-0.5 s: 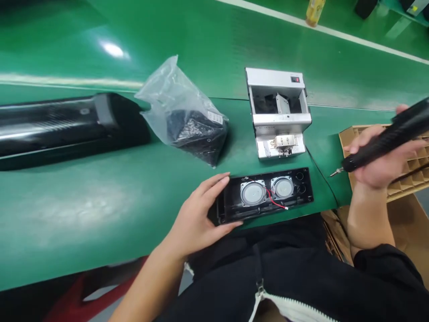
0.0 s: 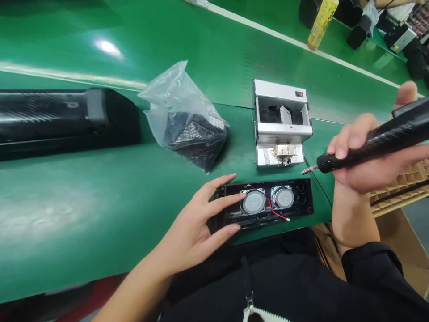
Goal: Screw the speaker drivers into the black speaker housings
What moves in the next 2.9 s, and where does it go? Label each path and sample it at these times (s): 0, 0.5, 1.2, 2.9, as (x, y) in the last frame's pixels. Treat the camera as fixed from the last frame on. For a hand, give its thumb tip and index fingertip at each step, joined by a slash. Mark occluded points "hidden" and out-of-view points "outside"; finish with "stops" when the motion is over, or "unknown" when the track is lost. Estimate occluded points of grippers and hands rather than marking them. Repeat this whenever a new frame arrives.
black electric screwdriver: (381, 140) (333, 117) (334, 110) (411, 86)
left hand: (235, 218)/(244, 195) (244, 201)/(252, 195) (244, 200)/(253, 194) unknown
right hand: outside/(412, 92) (356, 137)/(319, 103) (328, 137)/(312, 96) (356, 124)/(298, 106)

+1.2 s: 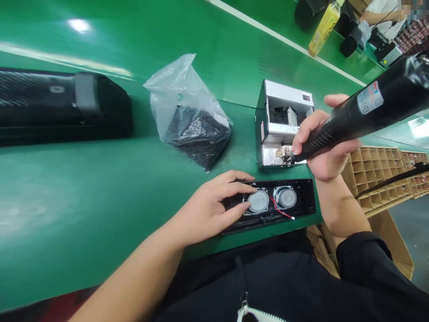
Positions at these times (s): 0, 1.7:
black electric screwdriver: (355, 116) (421, 102)
right hand: (354, 139)/(328, 102) (371, 129)/(311, 110)

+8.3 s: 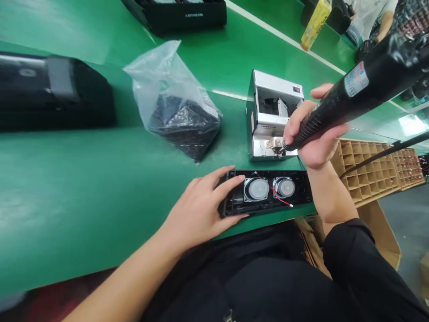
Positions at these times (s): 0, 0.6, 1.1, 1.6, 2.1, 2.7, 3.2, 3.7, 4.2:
black electric screwdriver: (345, 100) (342, 103) (343, 102) (330, 99) (358, 174) (356, 199) (353, 204) (350, 207) (339, 212)
left hand: (243, 209)/(243, 179) (244, 210)/(242, 177) (245, 210)/(243, 177) (244, 211)/(243, 179) (262, 214)/(259, 184) (266, 213)/(262, 198) (260, 215)/(262, 206) (252, 216)/(258, 219) (255, 218)/(263, 220)
right hand: (349, 120)/(312, 97) (353, 122)/(320, 81) (350, 113)/(319, 91) (344, 115)/(310, 77) outside/(384, 113) outside/(388, 157) outside/(389, 160) outside/(385, 167) (374, 227)/(364, 183)

